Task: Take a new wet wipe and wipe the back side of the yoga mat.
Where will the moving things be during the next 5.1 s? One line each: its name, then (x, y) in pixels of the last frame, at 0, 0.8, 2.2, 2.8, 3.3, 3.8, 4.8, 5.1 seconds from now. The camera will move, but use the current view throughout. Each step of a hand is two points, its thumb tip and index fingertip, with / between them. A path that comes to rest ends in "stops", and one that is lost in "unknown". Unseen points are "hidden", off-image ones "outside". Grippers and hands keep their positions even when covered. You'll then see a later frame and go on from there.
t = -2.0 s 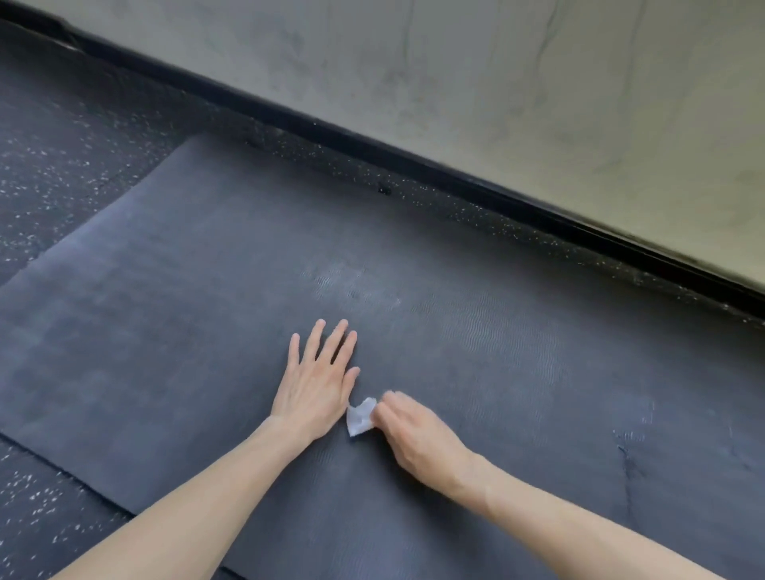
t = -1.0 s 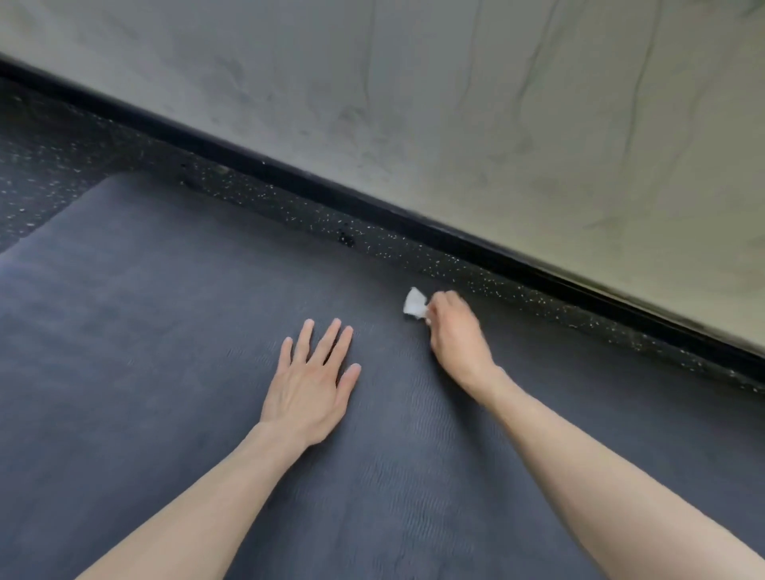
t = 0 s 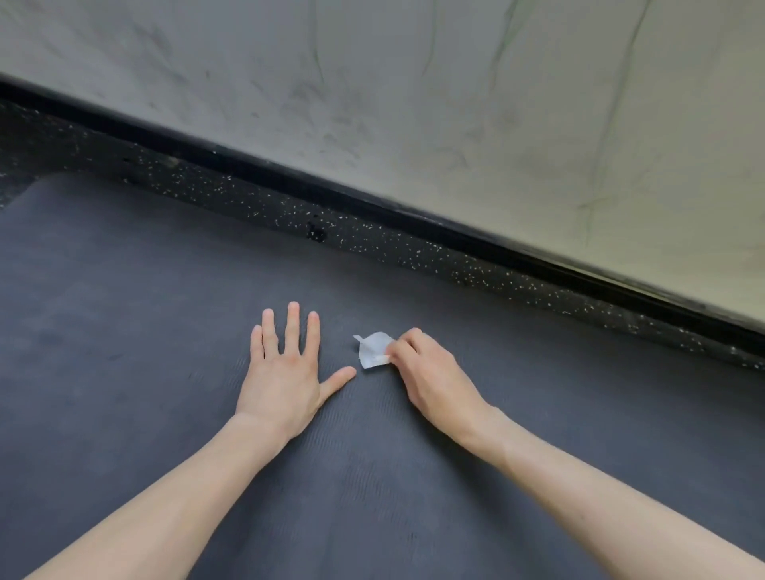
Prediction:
white wet wipe: (375, 349) (453, 323) (438, 441) (410, 465) outside outside (433, 535) outside
left hand: (347, 363)/(307, 310) (344, 449)/(324, 389) (314, 505)/(296, 435) outside/(247, 521) outside/(243, 560) outside outside outside/(342, 541)
right hand: (402, 360)/(399, 361) (479, 345)/(474, 342) (473, 471)/(463, 449) (448, 495)/(439, 474) outside outside (483, 554)/(470, 541) outside

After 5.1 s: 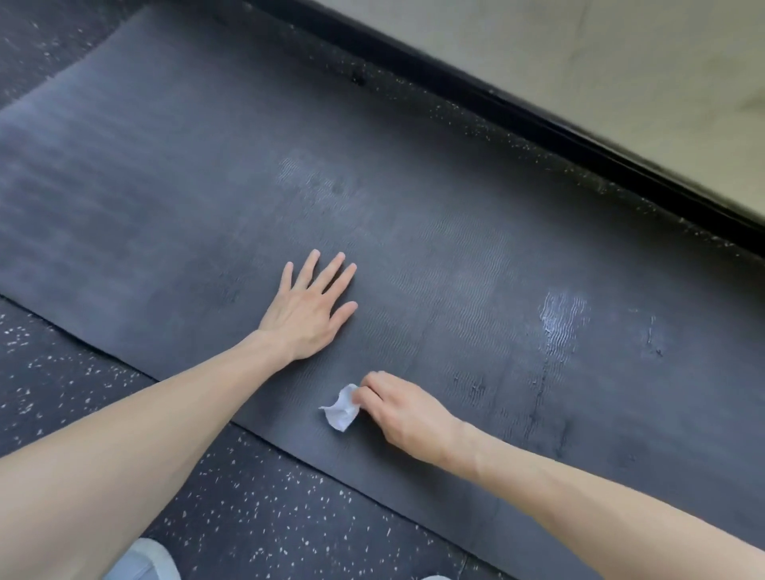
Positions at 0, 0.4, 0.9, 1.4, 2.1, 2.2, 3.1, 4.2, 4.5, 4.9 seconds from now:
white wet wipe: (342, 409) (397, 292) (437, 221) (427, 214) (496, 155) (520, 152) (440, 204) (496, 189) (405, 264) (480, 208)
left hand: (351, 303)/(350, 263) (352, 296)/(354, 265) (369, 266)/(362, 262) (415, 196)/(416, 167) (418, 182)/(415, 159) (421, 182)/(415, 159) (420, 183)/(414, 159) (413, 244)/(407, 206) (405, 249)/(407, 209) (410, 254)/(409, 213)
right hand: (377, 403)/(370, 408) (427, 308)/(418, 305) (463, 233)/(457, 233) (447, 229)/(447, 229) (517, 171)/(513, 169) (537, 169)/(535, 168) (459, 225)/(457, 220) (516, 198)/(513, 201) (429, 284)/(417, 281) (503, 220)/(500, 223)

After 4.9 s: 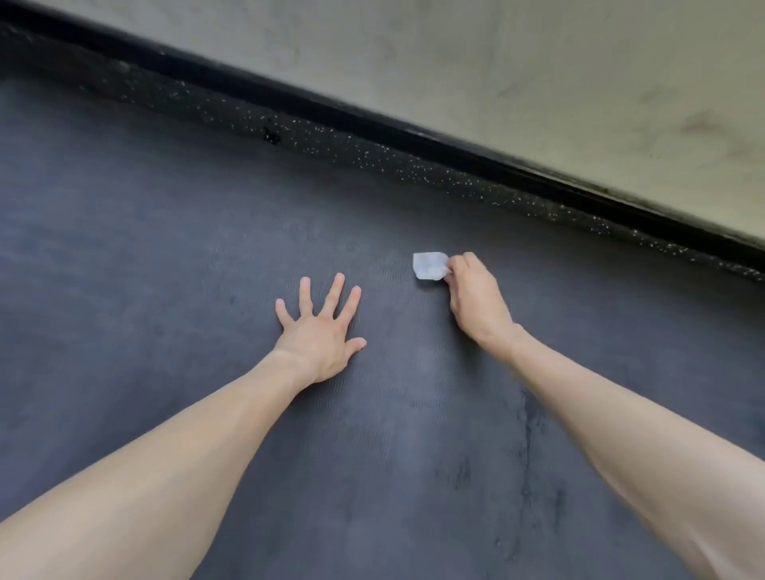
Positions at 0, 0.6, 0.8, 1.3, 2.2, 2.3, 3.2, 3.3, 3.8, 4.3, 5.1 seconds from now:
white wet wipe: (430, 265) (439, 284) (368, 428) (417, 349) outside outside (460, 407) (447, 431) (468, 377) (454, 414) (500, 270)
left hand: (364, 335)/(355, 286) (360, 333)/(352, 287) (360, 378)/(347, 335) (346, 406)/(336, 364) (340, 465)/(327, 418) (343, 472)/(331, 424) (363, 482)/(344, 428) (371, 475)/(349, 424) (401, 455)/(378, 406) (413, 438)/(385, 399) (450, 341)/(429, 317)
right hand: (457, 276)/(454, 280) (468, 287)/(465, 288) (412, 426)/(403, 428) (447, 356)/(445, 354) outside outside (499, 412)/(493, 411) (489, 438)/(483, 441) (511, 380)/(500, 378) (492, 420)/(485, 421) (527, 288)/(524, 285)

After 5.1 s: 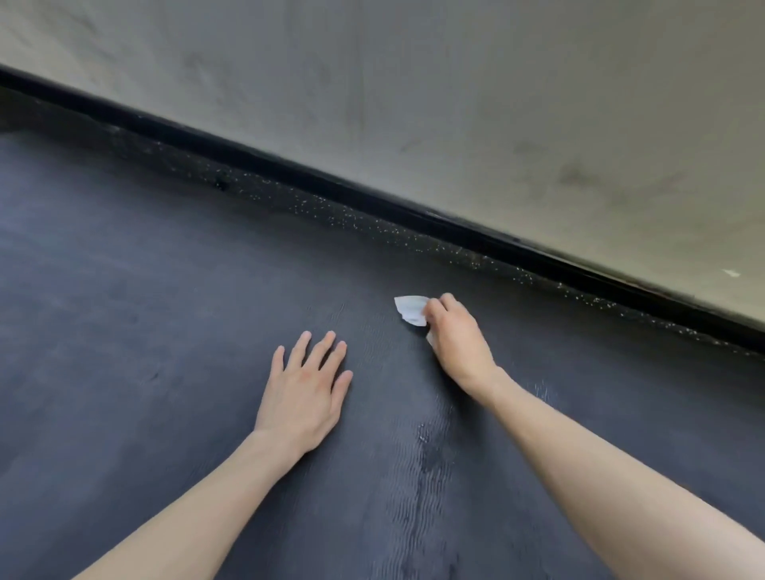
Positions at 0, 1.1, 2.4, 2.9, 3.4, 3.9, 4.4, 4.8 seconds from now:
white wet wipe: (412, 310) (402, 307) (372, 416) (378, 408) (449, 343) (354, 502) (344, 533) (398, 411)
left hand: (344, 375)/(336, 354) (376, 313)/(368, 285) (343, 397)/(324, 365) (346, 416)/(328, 372) (346, 423)/(326, 375) (347, 423)/(326, 376) (347, 422)/(329, 376) (343, 431)/(323, 382)
right hand: (441, 331)/(434, 326) (421, 325)/(422, 324) (403, 430)/(399, 434) (403, 423)/(409, 432) (467, 363)/(465, 370) (389, 505)/(384, 516) (372, 548)/(375, 557) (419, 431)/(421, 437)

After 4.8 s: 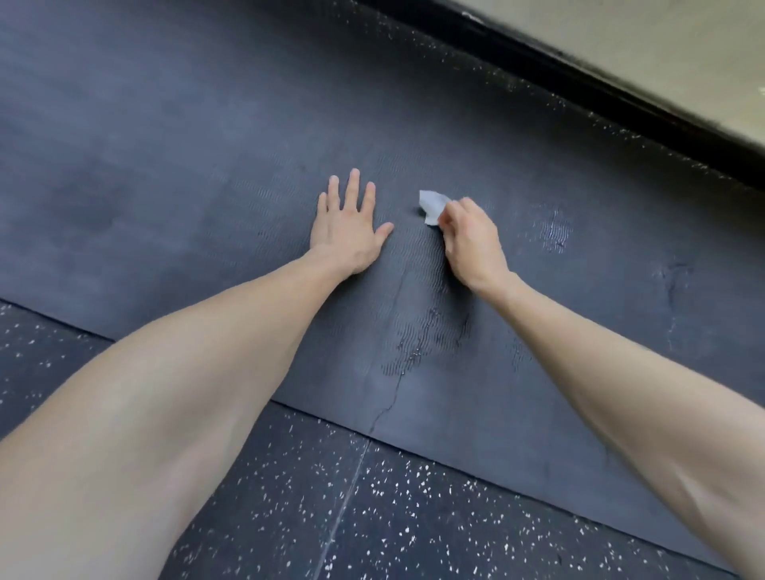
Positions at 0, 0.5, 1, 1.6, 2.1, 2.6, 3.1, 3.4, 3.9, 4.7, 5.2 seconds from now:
white wet wipe: (433, 206) (384, 315) (338, 447) (377, 387) (434, 314) (445, 281) (421, 270) (430, 255) (472, 189) (478, 162) (529, 99)
left hand: (385, 219)/(365, 182) (362, 300)/(358, 260) (352, 314)/(351, 275) (351, 316)/(349, 277) (356, 312)/(349, 277) (377, 292)/(361, 263) (401, 267)/(396, 224) (404, 243)/(390, 232) (419, 219)/(407, 207) (445, 155)/(431, 127) (441, 161)/(433, 136)
right hand: (450, 221)/(451, 228) (412, 323)/(409, 331) (374, 451)/(371, 460) (405, 395)/(394, 383) (457, 322)/(454, 328) (468, 285)/(467, 293) (445, 277)/(442, 280) (448, 261)/(452, 268) (495, 198)/(497, 201) (493, 173)/(498, 177) (545, 114)/(546, 115)

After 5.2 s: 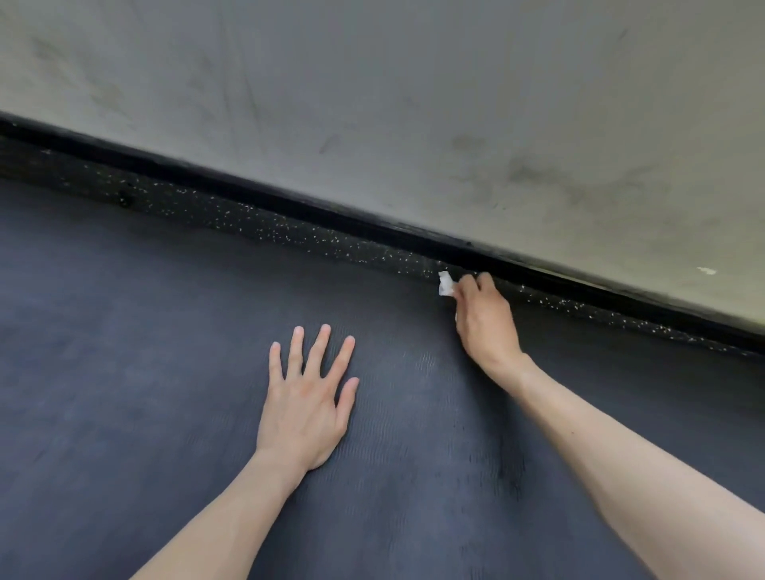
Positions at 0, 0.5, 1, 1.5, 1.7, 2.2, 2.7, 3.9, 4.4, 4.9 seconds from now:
white wet wipe: (447, 285) (472, 292) (433, 336) (434, 366) (413, 431) (409, 424) (417, 378) (467, 377) (466, 393) (420, 527)
left hand: (350, 381)/(341, 343) (348, 382)/(340, 342) (350, 379)/(339, 340) (348, 374)/(338, 335) (365, 410)/(354, 373) (373, 440)/(361, 393) (371, 443)/(360, 395) (369, 493)/(346, 433) (368, 545)/(348, 479) (369, 567)/(350, 494)
right hand: (469, 299)/(470, 301) (491, 320)/(493, 307) (457, 354)/(461, 351) (456, 372)/(457, 376) (442, 432)/(434, 429) (439, 434)/(439, 436) (447, 382)/(435, 380) (491, 384)/(493, 391) (497, 410)/(495, 410) (459, 542)/(450, 540)

